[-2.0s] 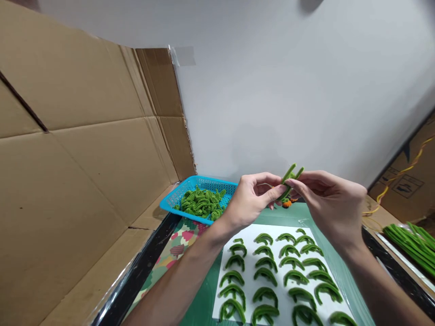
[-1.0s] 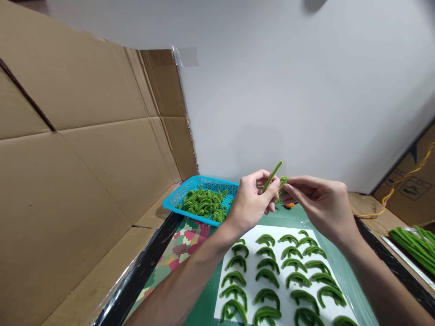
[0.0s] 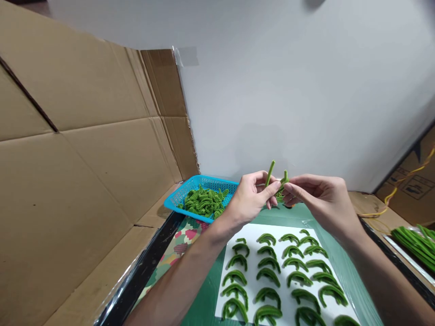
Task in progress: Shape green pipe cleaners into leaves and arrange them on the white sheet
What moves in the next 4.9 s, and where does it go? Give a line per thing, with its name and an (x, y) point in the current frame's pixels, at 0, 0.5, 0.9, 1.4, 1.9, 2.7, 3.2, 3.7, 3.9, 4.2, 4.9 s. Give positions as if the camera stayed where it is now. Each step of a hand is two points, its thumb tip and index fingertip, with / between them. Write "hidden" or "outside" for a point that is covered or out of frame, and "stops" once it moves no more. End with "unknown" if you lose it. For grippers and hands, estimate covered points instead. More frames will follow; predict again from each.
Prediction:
green pipe cleaner leaf: (278, 184) (280, 188) (279, 186) (282, 188) (284, 193) (283, 199) (291, 204) (291, 207) (291, 205) (293, 197) (290, 191)
left hand: (293, 183)/(281, 188) (294, 191)/(285, 197) (297, 191)/(289, 191) (297, 191)/(291, 200) (298, 198)/(290, 205) (300, 202)/(286, 207) (303, 205)/(295, 218) (305, 210)/(298, 219) (306, 208)/(299, 218) (317, 213)/(305, 216) (310, 200)/(296, 214)
right hand: (283, 188)/(281, 182) (288, 186)/(286, 187) (287, 185)/(284, 184) (290, 192)/(285, 184) (296, 193)/(291, 199) (298, 199)/(291, 201) (300, 203)/(305, 218) (302, 209)/(306, 223) (302, 205)/(309, 219) (311, 188)/(301, 171) (293, 191)/(294, 195)

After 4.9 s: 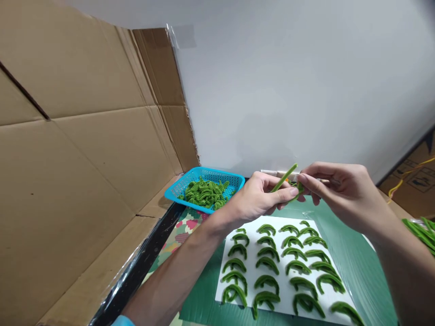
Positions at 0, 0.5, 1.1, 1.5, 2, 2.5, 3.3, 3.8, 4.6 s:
green pipe cleaner leaf: (290, 182) (290, 183) (288, 182) (282, 176) (288, 176) (283, 177) (282, 175) (281, 176) (290, 185)
left hand: (311, 191)/(296, 205) (309, 200)/(303, 210) (307, 189)/(297, 198) (298, 176)/(290, 184) (299, 181)/(291, 194) (296, 180)/(291, 187) (296, 177)/(288, 181) (297, 180)/(291, 186) (304, 190)/(294, 201)
right hand: (294, 182)/(295, 186) (299, 182)/(294, 178) (303, 180)/(295, 176) (294, 182)/(293, 179) (299, 174)/(299, 177) (293, 181)/(296, 181) (295, 179)/(294, 181) (294, 182)/(293, 182) (305, 190)/(296, 184)

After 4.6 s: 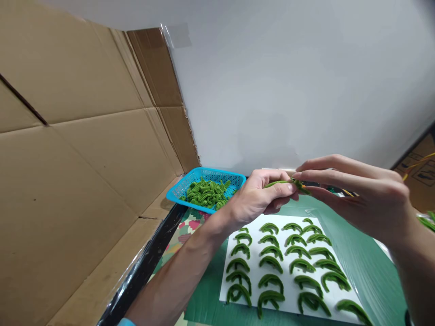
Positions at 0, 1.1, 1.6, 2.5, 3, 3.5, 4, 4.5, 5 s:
green pipe cleaner leaf: (291, 183) (295, 189) (295, 193) (298, 189) (293, 195) (293, 189) (289, 185) (286, 190) (303, 186)
left hand: (306, 188)/(296, 199) (302, 193)/(298, 206) (300, 193)/(296, 206) (312, 198)/(311, 212) (312, 194)/(305, 211) (292, 200)/(283, 212) (301, 189)/(303, 201) (315, 199)/(309, 203) (299, 195)/(299, 193)
right hand: (307, 188)/(297, 182) (309, 189)/(297, 190) (304, 196)/(293, 193) (300, 190)/(301, 201) (300, 186)/(302, 203) (290, 184)/(307, 203) (305, 188)/(300, 180) (306, 189)/(301, 194) (303, 179)/(315, 201)

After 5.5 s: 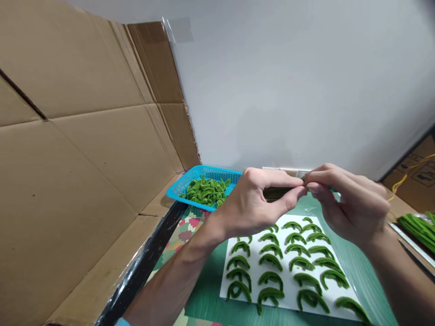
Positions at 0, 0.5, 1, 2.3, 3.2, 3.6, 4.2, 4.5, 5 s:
green pipe cleaner leaf: (289, 190) (288, 189) hidden (295, 177) (306, 175) (305, 173) (301, 171) (296, 179) (291, 182)
left hand: (307, 193)/(307, 198) (305, 193)/(307, 199) (299, 196)/(296, 199) (306, 181)/(308, 181) (317, 187)/(309, 201) (315, 181)/(310, 194) (312, 180)/(311, 183) (314, 179)/(308, 191) (308, 180)/(302, 191)
right hand: (307, 185)/(305, 192) (301, 185)/(311, 201) (296, 186)/(317, 208) (310, 169)/(318, 189) (306, 172)/(315, 194) (304, 172)/(304, 180) (302, 172)/(301, 162) (299, 177)/(293, 173) (294, 180)/(291, 172)

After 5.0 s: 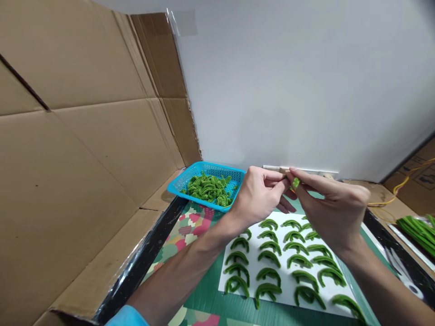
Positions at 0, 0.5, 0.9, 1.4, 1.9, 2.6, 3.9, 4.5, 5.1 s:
green pipe cleaner leaf: (292, 180) (290, 173) (291, 174) (279, 163) (276, 162) (289, 172) (296, 182) (287, 170) (277, 179)
left hand: (309, 178)/(302, 190) (308, 177)/(305, 178) (301, 180)/(301, 171) (269, 171)/(274, 159) (263, 170)/(269, 157) (285, 176)/(290, 178) (287, 182)/(278, 208) (285, 178)/(287, 191) (274, 183)/(271, 193)
right hand: (295, 178)/(292, 170) (301, 174)/(301, 163) (302, 172)/(299, 162) (294, 174)/(295, 169) (294, 175)/(289, 172) (290, 177)/(286, 166) (291, 175)/(286, 174) (301, 176)/(298, 169) (286, 182)/(282, 175)

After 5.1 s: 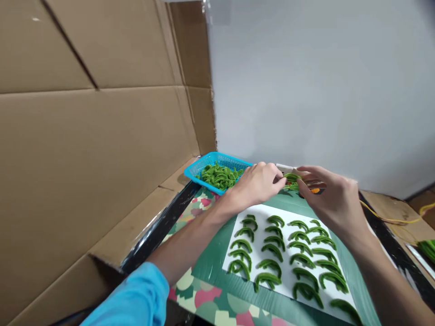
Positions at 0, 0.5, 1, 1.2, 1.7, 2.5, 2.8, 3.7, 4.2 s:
green pipe cleaner leaf: (291, 177) (261, 203) (254, 209) (253, 213) (253, 216) (252, 222) (252, 226) stops
left hand: (287, 181)/(282, 190) (256, 202)/(261, 200) (251, 210)/(257, 206) (251, 212)/(257, 207) (248, 242)/(247, 206) (242, 276)/(248, 223) (242, 271)/(248, 222) (244, 270)/(243, 242) (242, 275)/(243, 258)
right hand: (300, 181)/(297, 174) (267, 208)/(262, 204) (262, 215)/(256, 216) (261, 217)/(258, 223) (261, 218)/(248, 210) (256, 222)/(248, 224) (255, 227)/(245, 226) (253, 233)/(245, 220) (251, 261)/(256, 261)

